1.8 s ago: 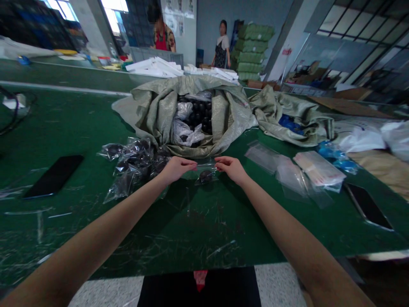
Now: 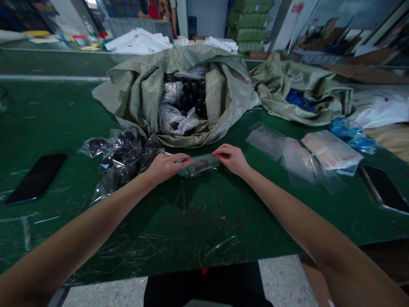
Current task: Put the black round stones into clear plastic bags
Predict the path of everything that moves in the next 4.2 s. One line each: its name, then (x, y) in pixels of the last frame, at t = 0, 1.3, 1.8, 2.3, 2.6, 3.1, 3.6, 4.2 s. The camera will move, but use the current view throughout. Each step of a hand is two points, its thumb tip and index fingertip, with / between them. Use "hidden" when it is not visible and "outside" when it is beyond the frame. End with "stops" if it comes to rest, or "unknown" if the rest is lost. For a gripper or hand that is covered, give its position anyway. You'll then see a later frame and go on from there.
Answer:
black stone in clear plastic bag: (201, 165) (201, 165) (202, 167) (203, 166) (203, 166) (204, 166) (205, 164) (205, 158)
left hand: (183, 164)/(193, 162) (187, 159)/(186, 151) (198, 175)/(192, 178) (195, 171)/(192, 174) (199, 174)/(192, 171) (200, 171)/(197, 172) (200, 170)/(196, 169) (204, 170)/(198, 168)
right hand: (216, 155)/(211, 156) (213, 162)/(213, 155) (213, 162)/(212, 155) (213, 163)/(212, 156) (213, 162)/(212, 155) (214, 161)/(215, 152) (214, 167)/(213, 164) (218, 163)/(219, 158)

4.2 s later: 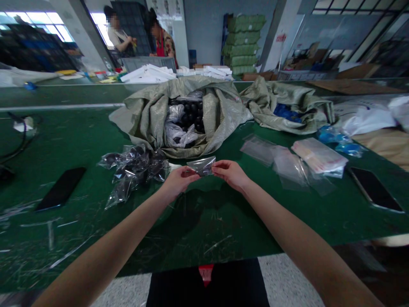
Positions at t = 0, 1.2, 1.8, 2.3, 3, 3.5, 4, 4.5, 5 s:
black stone in clear plastic bag: (203, 166) (173, 161) (157, 170) stops
black round stone: hidden hidden hidden hidden (197, 174) (194, 170) (186, 159) (185, 156) (186, 147)
clear plastic bag: hidden hidden hidden (262, 146) (254, 147) (245, 142) (197, 165) (197, 160) (195, 136)
left hand: (201, 175)/(196, 175) (181, 163)/(177, 161) (190, 129)/(185, 126) unknown
right hand: (212, 169)/(214, 166) (216, 165)/(215, 164) (220, 164)/(218, 166) (228, 164)/(229, 161) (250, 152)/(256, 154) (247, 147)/(246, 148) (205, 163)/(206, 157) (198, 159)/(196, 159) (207, 137)/(205, 141)

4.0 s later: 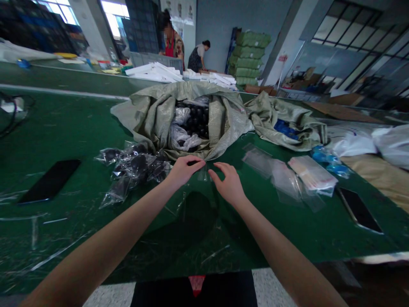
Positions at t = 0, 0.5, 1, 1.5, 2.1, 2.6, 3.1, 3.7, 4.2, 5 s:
black round stone: (192, 164) (193, 161) (196, 153) (193, 150) (195, 153) (196, 154) (209, 148) (215, 151) (210, 157) (218, 151)
clear plastic bag: (204, 172) (206, 168) (208, 145) (208, 132) (202, 145) (198, 145) (195, 137) (201, 144) (202, 150) (208, 144)
left hand: (205, 162)/(205, 163) (207, 160)/(208, 160) (204, 147)/(205, 150) (201, 144)/(201, 146) (199, 142)/(198, 144) (201, 142)/(201, 145) (193, 140)/(196, 145) (200, 147)/(201, 152) (200, 150)/(197, 156) (201, 147)/(201, 154)
right hand: (211, 170)/(211, 164) (205, 166)/(203, 165) (216, 146)/(215, 150) (218, 146)/(212, 140) (197, 159)/(200, 144) (194, 161)/(198, 157) (214, 139)/(206, 149) (207, 152)/(212, 145) (207, 159)/(200, 153) (213, 147)/(212, 144)

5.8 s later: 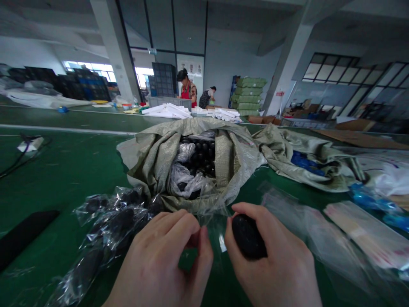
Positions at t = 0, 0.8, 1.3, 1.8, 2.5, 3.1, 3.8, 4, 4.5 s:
black round stone: (248, 236) (214, 225) (215, 219) (213, 224) (211, 225) (210, 223) (214, 216) (213, 216) (205, 223)
clear plastic bag: (218, 230) (206, 231) (204, 226) (202, 228) (202, 233) (204, 231) (206, 230) (205, 229) (204, 222)
left hand: (199, 229)/(197, 254) (201, 218)/(194, 230) (205, 214)/(199, 229) (206, 212)/(198, 229) (209, 210)/(203, 226) (210, 211)/(208, 226) (205, 227)/(193, 246) (205, 224)/(196, 244) (196, 215)/(189, 230)
right hand: (237, 225)/(233, 212) (222, 234)/(207, 216) (218, 227)/(209, 205) (217, 235)/(209, 214) (213, 237)/(209, 217) (208, 231)/(208, 215) (210, 222)/(215, 210) (209, 223)/(215, 207) (220, 234)/(213, 210)

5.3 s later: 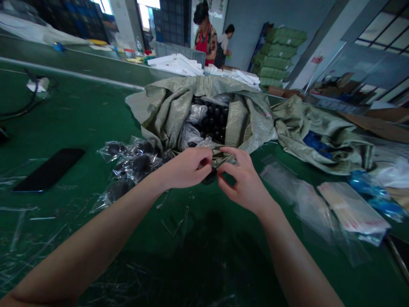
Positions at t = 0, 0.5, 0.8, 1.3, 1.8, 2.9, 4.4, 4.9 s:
black round stone: (210, 176) (212, 183) (212, 206) (214, 206) (212, 202) (214, 202) (219, 207) (218, 207)
clear plastic bag: (212, 171) (213, 177) (211, 195) (213, 198) (214, 195) (215, 195) (220, 202) (219, 203)
left hand: (208, 164)/(206, 168) (209, 166)/(206, 171) (205, 176)/(197, 179) (212, 184)/(206, 187) (217, 187)/(210, 187) (208, 188)/(201, 188) (232, 180)/(231, 182) (227, 178)/(228, 179)
right hand: (221, 177)/(217, 176) (222, 182)/(219, 183) (228, 187)/(227, 190) (228, 181)/(226, 183) (234, 184)/(234, 186) (232, 182)/(231, 182) (234, 189)/(228, 187) (234, 188)/(229, 189)

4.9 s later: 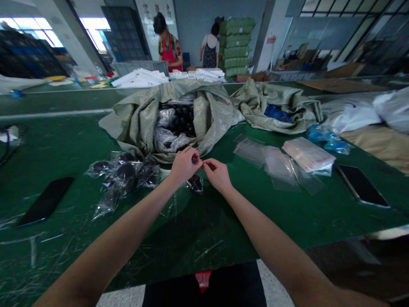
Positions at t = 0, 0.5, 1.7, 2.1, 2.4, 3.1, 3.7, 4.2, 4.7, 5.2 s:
black round stone: (196, 182) (196, 184) (200, 180) (198, 179) (198, 180) (198, 176) stops
clear plastic bag: (196, 179) (197, 178) (198, 172) (197, 172) (196, 174) (196, 169) stops
left hand: (197, 159)/(198, 159) (203, 161)/(204, 160) (190, 171)/(186, 169) (164, 180)/(166, 165) (176, 175)/(180, 166) (188, 165)/(187, 166) stops
right hand: (204, 164)/(201, 166) (205, 163)/(201, 165) (207, 158)/(208, 160) (207, 157)/(208, 159) (206, 158)/(207, 160) (206, 160)/(208, 158) (206, 159)/(207, 159) (205, 161)/(205, 161) (203, 168)/(205, 168) (203, 165)/(205, 165)

